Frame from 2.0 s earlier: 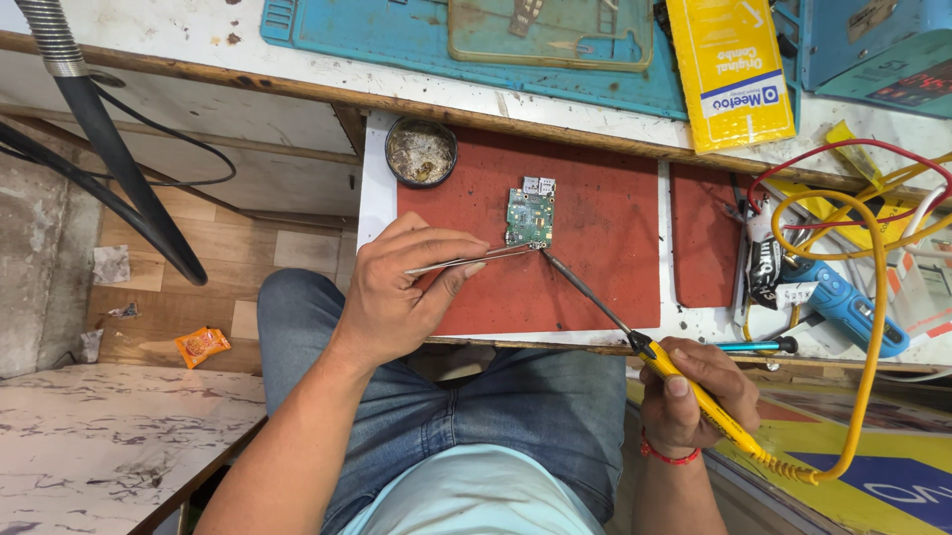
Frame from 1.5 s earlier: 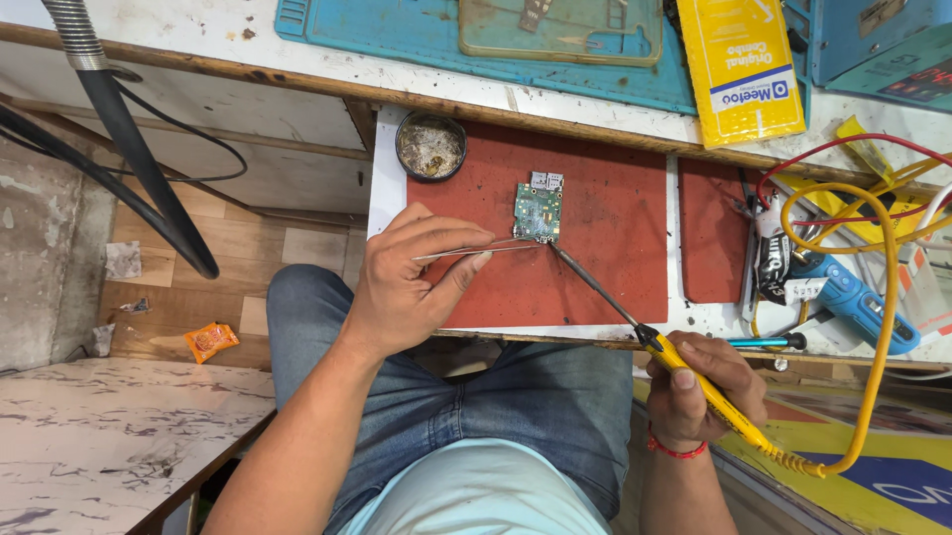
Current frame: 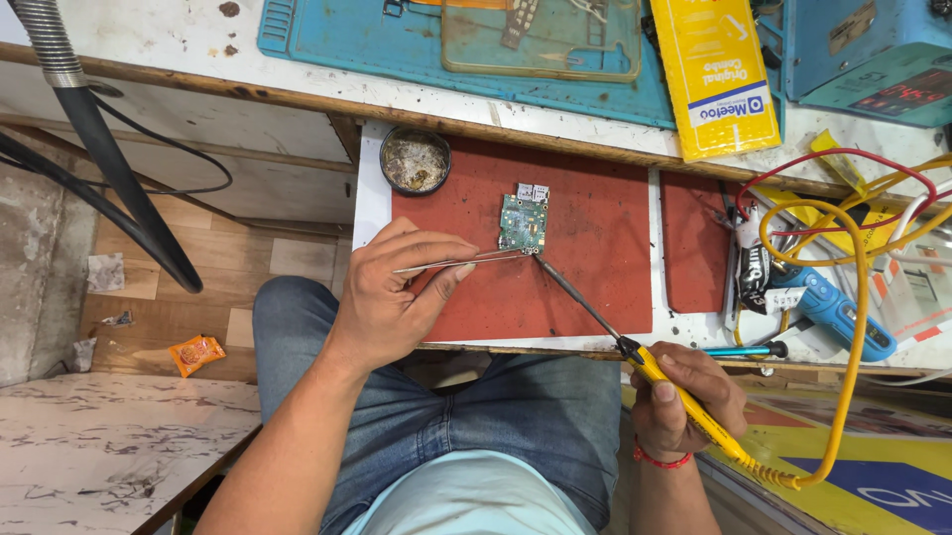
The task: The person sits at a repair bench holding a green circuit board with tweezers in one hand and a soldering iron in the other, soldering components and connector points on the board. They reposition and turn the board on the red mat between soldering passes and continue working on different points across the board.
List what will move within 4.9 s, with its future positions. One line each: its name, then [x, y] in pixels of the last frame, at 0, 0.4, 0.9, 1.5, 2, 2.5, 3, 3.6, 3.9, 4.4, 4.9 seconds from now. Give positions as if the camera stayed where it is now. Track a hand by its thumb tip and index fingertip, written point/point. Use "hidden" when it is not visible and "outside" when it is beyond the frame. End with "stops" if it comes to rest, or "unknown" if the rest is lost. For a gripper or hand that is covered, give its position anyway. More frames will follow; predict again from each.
yellow soldering iron: [650, 367] [651, 368] [655, 366] [649, 365] [646, 366] [645, 365] [648, 365] [648, 364] [647, 363] [649, 304] [558, 220]
right hand: [667, 378]/[666, 361] [670, 382]/[670, 363] [675, 383]/[676, 362] [667, 382]/[670, 362] [662, 379]/[664, 361] [660, 379]/[663, 360] [664, 378]/[665, 360] [664, 376]/[665, 358] [662, 378]/[664, 360] [671, 310]/[671, 293] [541, 200]/[549, 203]

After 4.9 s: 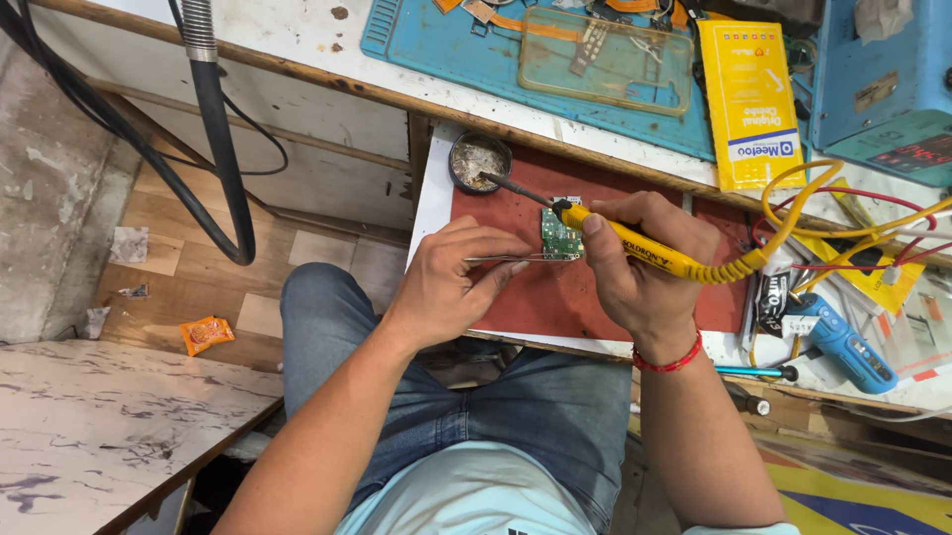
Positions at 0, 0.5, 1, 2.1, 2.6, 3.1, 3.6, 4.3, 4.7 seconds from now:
metal tweezers: [515, 259] [514, 260] [515, 262] [511, 253] [504, 246] [501, 243] [507, 242] stops
yellow soldering iron: [602, 230] [688, 295] [696, 364] [682, 358] [672, 353] [671, 349] [679, 351] [685, 362] [689, 360]
right hand: [590, 210]/[595, 214] [709, 309]/[712, 294] [718, 379]/[722, 365] [701, 369]/[705, 355] [690, 362]/[690, 344] [690, 361]/[692, 343] [698, 363]/[700, 347] [705, 377]/[710, 365] [714, 377]/[720, 363]

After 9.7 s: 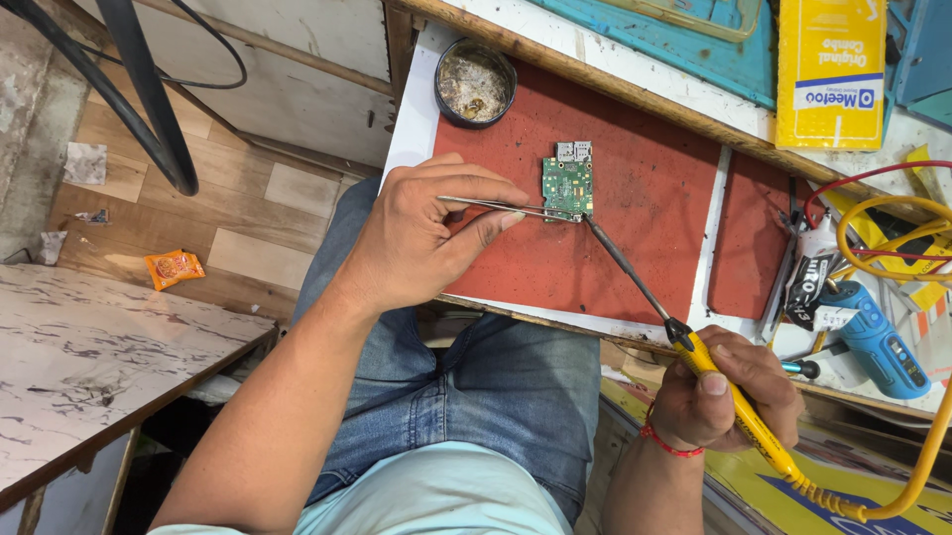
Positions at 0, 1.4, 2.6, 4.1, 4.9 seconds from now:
metal tweezers: [504, 205] [504, 205] [500, 204] [498, 205] [493, 181]
yellow soldering iron: [698, 354] [704, 354] [703, 361] [684, 356] [711, 317]
left hand: [506, 219]/[523, 198] [507, 218]/[522, 198] [504, 217]/[514, 196] [505, 217]/[516, 199] [498, 192]/[501, 172]
right hand: [725, 375]/[729, 360] [730, 376]/[733, 360] [732, 385]/[734, 370] [709, 381]/[714, 368] [745, 334]/[740, 320]

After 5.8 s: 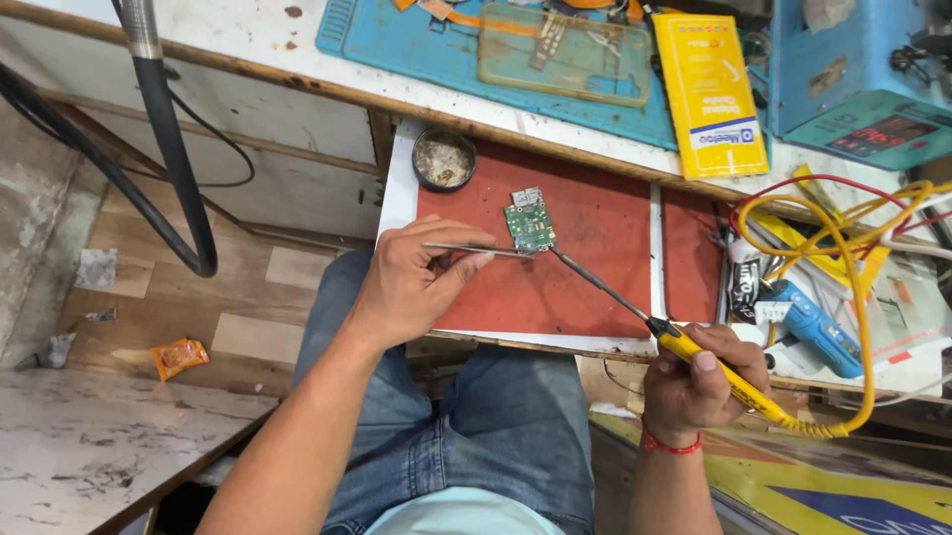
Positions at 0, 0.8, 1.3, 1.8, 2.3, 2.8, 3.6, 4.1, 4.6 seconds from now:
small green circuit board: [530, 223] [530, 222] [547, 251] [549, 260] [548, 262] [549, 262] [549, 268] [555, 274] [561, 269]
metal tweezers: [479, 250] [464, 230] [475, 259] [502, 233] [554, 202] [573, 216] [582, 217] [479, 237] [490, 236]
yellow soldering iron: [681, 343] [686, 342] [689, 341] [718, 357] [705, 374] [699, 386] [695, 396] [703, 390] [698, 359]
left hand: [482, 257]/[486, 239] [470, 233]/[474, 212] [481, 263]/[482, 254] [499, 243]/[510, 228] [543, 216]/[564, 213] [564, 235]/[583, 228] [564, 239]/[585, 233] [477, 245]/[490, 227] [501, 245]/[505, 229]
right hand: [711, 357]/[706, 342] [717, 354]/[716, 340] [717, 354]/[714, 339] [752, 372]/[734, 365] [742, 391]/[721, 378] [735, 405]/[718, 386] [732, 418]/[717, 398] [742, 408]/[726, 391] [735, 372]/[717, 361]

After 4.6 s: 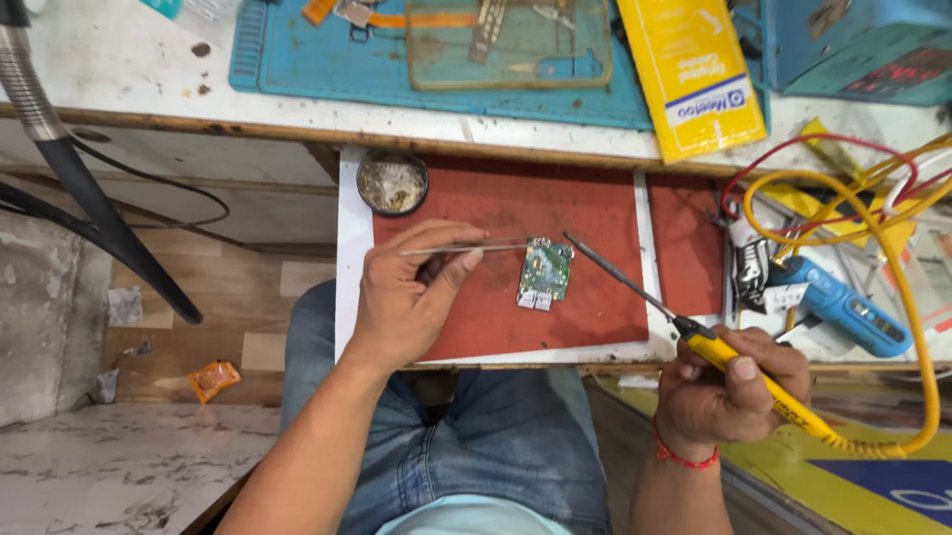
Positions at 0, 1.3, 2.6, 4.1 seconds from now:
yellow soldering iron: [711, 348] [697, 334] [688, 338] [670, 354]
left hand: [476, 257]/[479, 238] [477, 243]/[482, 225] [455, 246]/[460, 233] [457, 260]/[463, 243]
right hand: [752, 361]/[733, 348] [734, 352]/[726, 334] [715, 350]/[713, 332] [697, 367]/[702, 346]

